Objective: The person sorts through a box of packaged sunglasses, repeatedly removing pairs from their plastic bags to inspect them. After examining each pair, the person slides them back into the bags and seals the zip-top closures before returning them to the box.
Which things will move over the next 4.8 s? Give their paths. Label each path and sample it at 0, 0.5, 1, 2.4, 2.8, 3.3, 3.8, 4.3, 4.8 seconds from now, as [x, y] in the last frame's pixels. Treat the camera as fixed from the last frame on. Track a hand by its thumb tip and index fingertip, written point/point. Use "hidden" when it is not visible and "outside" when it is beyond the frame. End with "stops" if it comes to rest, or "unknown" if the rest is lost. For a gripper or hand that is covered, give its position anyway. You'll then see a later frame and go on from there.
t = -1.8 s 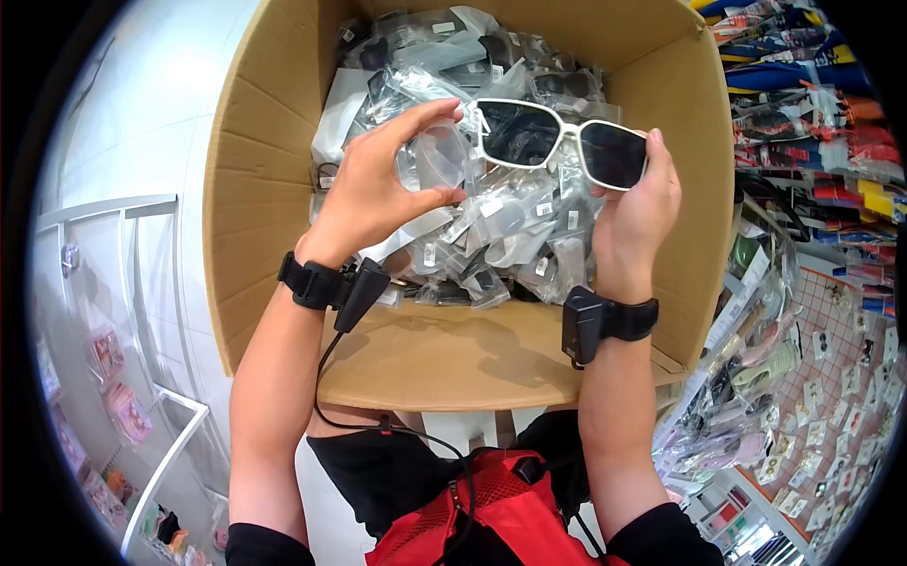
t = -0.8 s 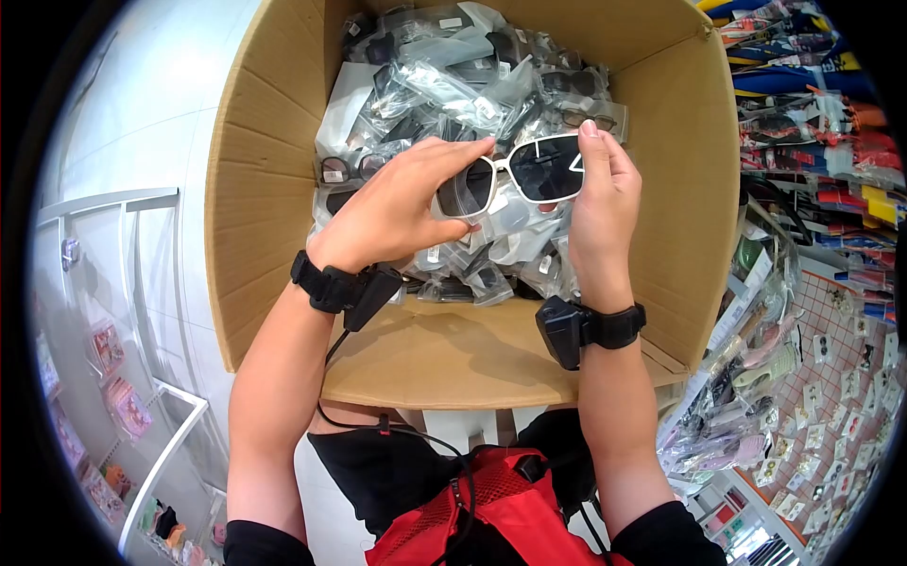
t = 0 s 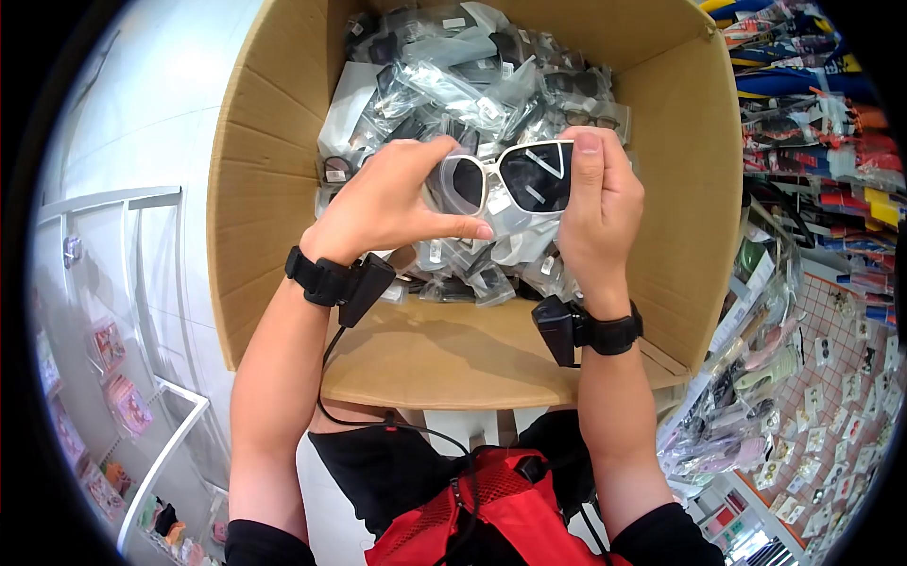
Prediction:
white-framed sunglasses: [499, 178] [484, 199] [489, 205] [457, 186] [448, 204] [449, 205] [468, 217] [462, 197] [465, 187]
clear zip-top plastic bag: [462, 191] [473, 209] [487, 218] [462, 179] [457, 186] [453, 192] [469, 200] [466, 181] [469, 173]
left hand: [478, 232]/[459, 157] [502, 245]/[486, 171] [518, 255]/[512, 145] [490, 205]/[466, 147] [496, 182]/[469, 132] [457, 118]/[461, 128] [472, 137]/[479, 142] [458, 114]/[472, 125] [463, 123]/[468, 127]
right hand: [582, 130]/[562, 145] [508, 157]/[504, 156] [513, 151]/[503, 154] [458, 210]/[480, 168] [506, 162]/[510, 168] [515, 152]/[519, 159] [516, 156]/[516, 157] [522, 150]/[522, 149] [522, 149]/[524, 148]

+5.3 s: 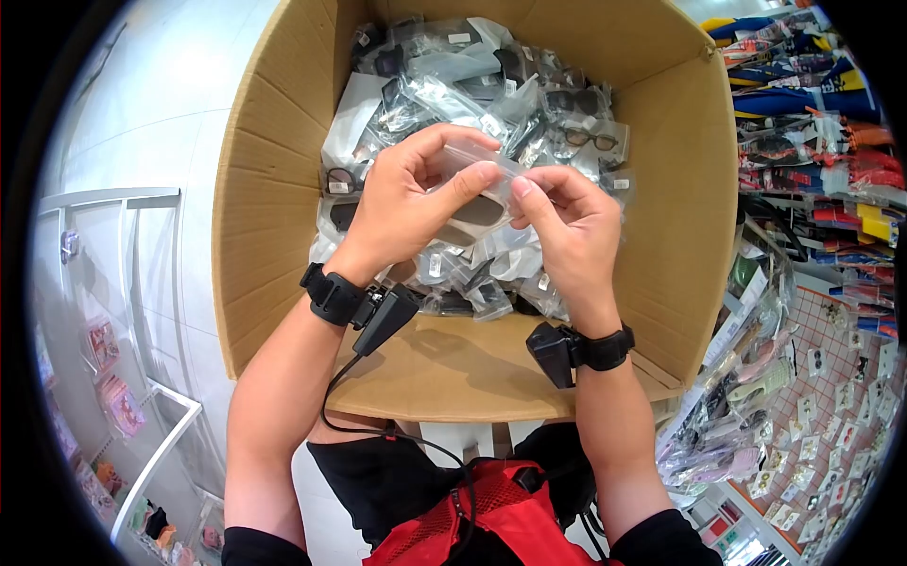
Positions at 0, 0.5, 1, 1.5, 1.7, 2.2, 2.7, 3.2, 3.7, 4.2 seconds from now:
white-framed sunglasses: [468, 221] [474, 228] [456, 244] [443, 223] [456, 225] [455, 224] [460, 217] [440, 234] [468, 223] [474, 209]
clear zip-top plastic bag: [472, 205] [476, 212] [462, 224] [458, 202] [462, 208] [460, 207] [467, 203] [453, 215] [474, 210] [478, 195]
left hand: [492, 163]/[491, 160] [494, 172]/[493, 170] [496, 173]/[490, 178] [466, 141]/[467, 161] [487, 159]/[482, 168] [484, 167]/[475, 164] [468, 139]/[465, 149] [478, 154]/[469, 157] [483, 156]/[478, 161] [465, 131]/[471, 149]
right hand: [520, 179]/[518, 180] [520, 182]/[521, 181] [504, 192]/[511, 188] [515, 183]/[519, 191] [511, 188]/[513, 193] [516, 183]/[517, 183] [531, 179]/[529, 178] [510, 193]/[511, 182] [519, 190]/[518, 184] [540, 169]/[537, 170]

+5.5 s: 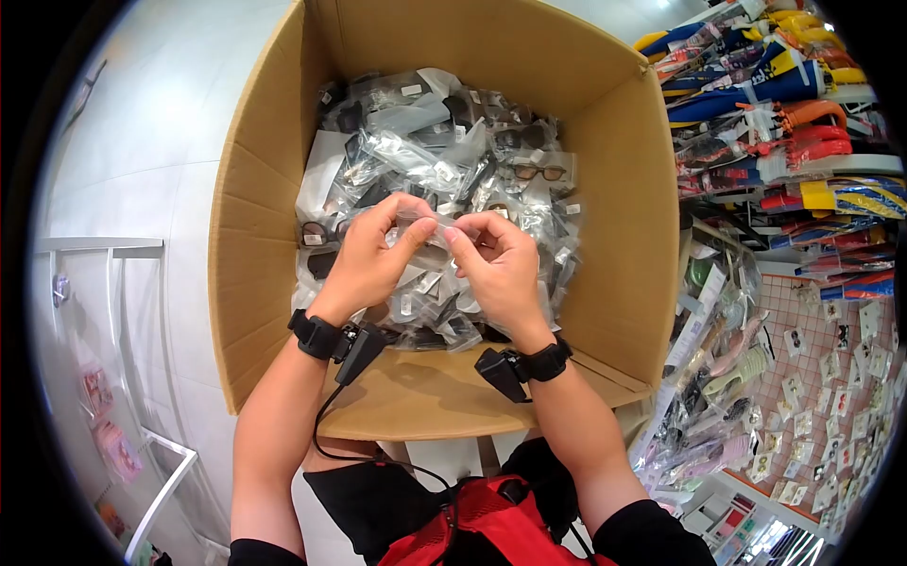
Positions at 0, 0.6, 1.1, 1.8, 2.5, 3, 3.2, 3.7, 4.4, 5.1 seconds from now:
white-framed sunglasses: [425, 260] [418, 266] [424, 270] [404, 290] [407, 288] [399, 284] [391, 289] [409, 290] [399, 294] [387, 311]
clear zip-top plastic bag: [429, 250] [422, 253] [424, 258] [412, 282] [420, 279] [410, 277] [406, 281] [420, 279] [416, 283] [404, 304]
left hand: [433, 222]/[430, 216] [428, 214]/[425, 217] [430, 228]/[428, 217] [425, 248]/[426, 242] [413, 258]/[414, 252] [431, 255]/[431, 247] [431, 252]/[432, 250] [432, 246]/[427, 246] [423, 238]/[420, 244] [424, 256]/[420, 253]
right hand: [450, 230]/[450, 229] [455, 225]/[454, 227] [465, 226]/[465, 226] [453, 253]/[458, 248] [464, 252]/[469, 247] [446, 282]/[468, 286] [434, 284]/[466, 295] [433, 282]/[459, 289] [437, 282]/[460, 292] [430, 273]/[452, 293]

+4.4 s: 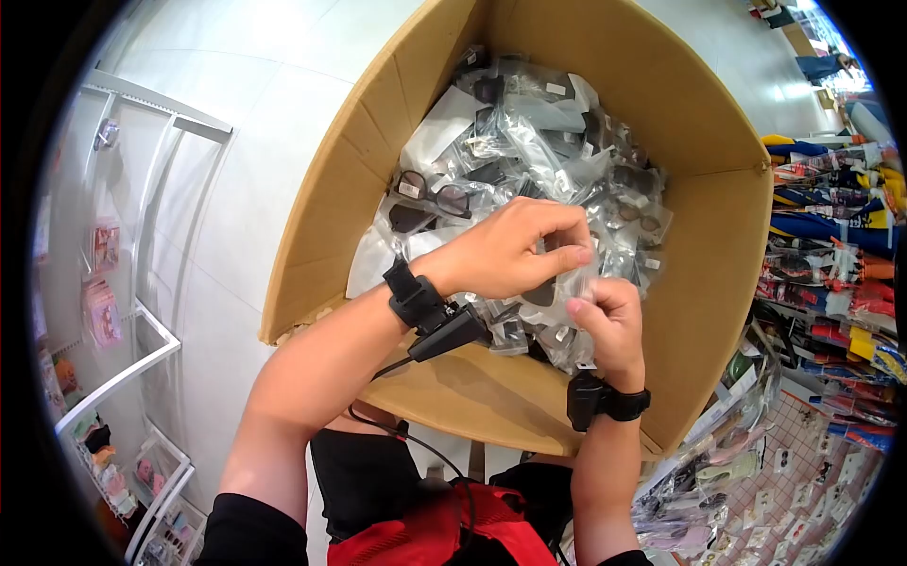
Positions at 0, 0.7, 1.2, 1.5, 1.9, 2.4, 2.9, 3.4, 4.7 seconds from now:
white-framed sunglasses: [527, 293] [506, 305] [510, 300] [512, 290] [542, 271] [566, 242] [547, 241] [557, 260] [537, 303]
clear zip-top plastic bag: [550, 290] [527, 305] [532, 295] [532, 283] [558, 265] [589, 237] [587, 229] [580, 243] [544, 290]
left hand: [588, 253]/[571, 254] [577, 269]/[564, 262] [579, 268]/[576, 261] [582, 257]/[575, 256] [585, 232]/[582, 234] [580, 219]/[598, 206] [585, 203]/[592, 192] [597, 235]/[597, 205] [578, 253]/[572, 250]
right hand: [568, 297]/[581, 314] [567, 286]/[576, 312] [586, 288]/[596, 321] [589, 275]/[587, 292] [599, 261]/[601, 263] [620, 252]/[634, 239] [625, 252]/[647, 234] [626, 254]/[625, 242] [602, 262]/[597, 259]

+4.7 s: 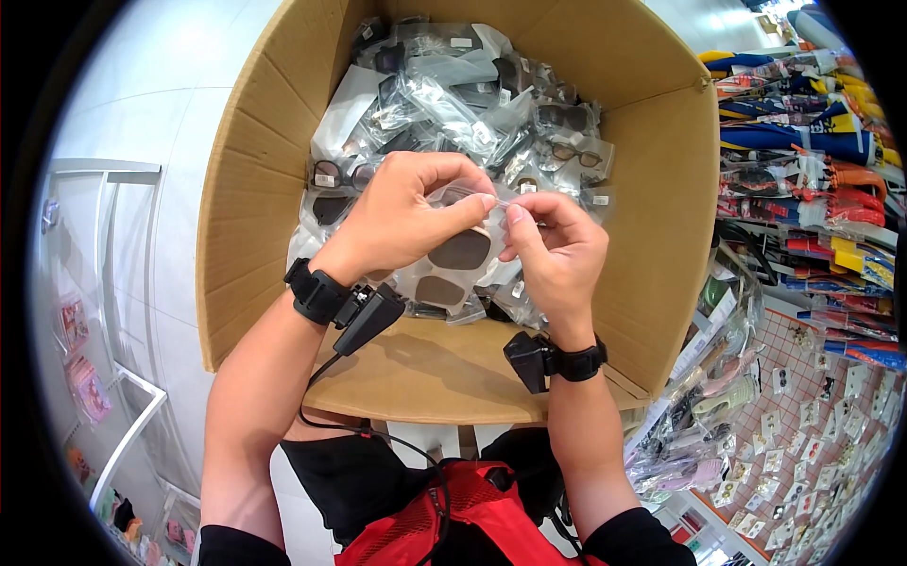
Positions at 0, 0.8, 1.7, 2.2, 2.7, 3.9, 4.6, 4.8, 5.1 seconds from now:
white-framed sunglasses: [449, 267] [466, 257] [464, 265] [470, 254] [475, 252] [483, 244] [480, 234] [463, 231] [464, 250]
clear zip-top plastic bag: [453, 252] [470, 242] [467, 248] [476, 238] [480, 240] [487, 229] [487, 218] [475, 220] [474, 238]
left hand: [482, 202]/[478, 200] [491, 186]/[491, 186] [495, 194]/[487, 197] [490, 171]/[490, 186] [508, 199]/[494, 197] [506, 180]/[491, 183] [471, 152]/[467, 170] [479, 163]/[469, 174] [506, 185]/[490, 186]
right hand: [513, 206]/[509, 204] [525, 195]/[521, 196] [525, 195]/[518, 197] [543, 188]/[533, 194] [517, 207]/[512, 207] [526, 199]/[519, 197] [551, 189]/[537, 201] [518, 201]/[516, 216] [519, 202]/[527, 232]

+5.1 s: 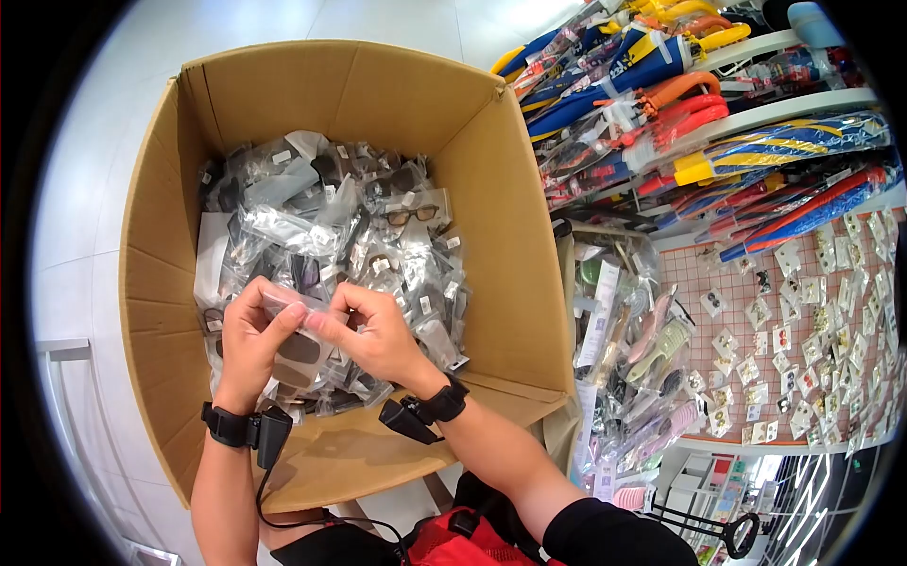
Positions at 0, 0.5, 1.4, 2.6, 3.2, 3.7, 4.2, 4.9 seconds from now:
white-framed sunglasses: [293, 359] [295, 373] [301, 380] [294, 362] [291, 370] [287, 359] [287, 360] [286, 371]
clear zip-top plastic bag: [296, 348] [301, 360] [302, 369] [299, 350] [295, 353] [292, 345] [296, 351] [296, 355]
left hand: [299, 302]/[294, 305] [290, 295]/[301, 317] [300, 315]/[298, 335] [282, 293]/[292, 322] [301, 308]/[303, 312] [285, 297]/[288, 318] [302, 315]/[297, 315] [303, 315]/[297, 325]
right hand: [315, 309]/[337, 325] [310, 329]/[353, 346] [308, 338]/[339, 358] [313, 342]/[350, 361] [310, 333]/[344, 355] [301, 343]/[345, 362] [305, 364]/[356, 367] [300, 361]/[351, 371]

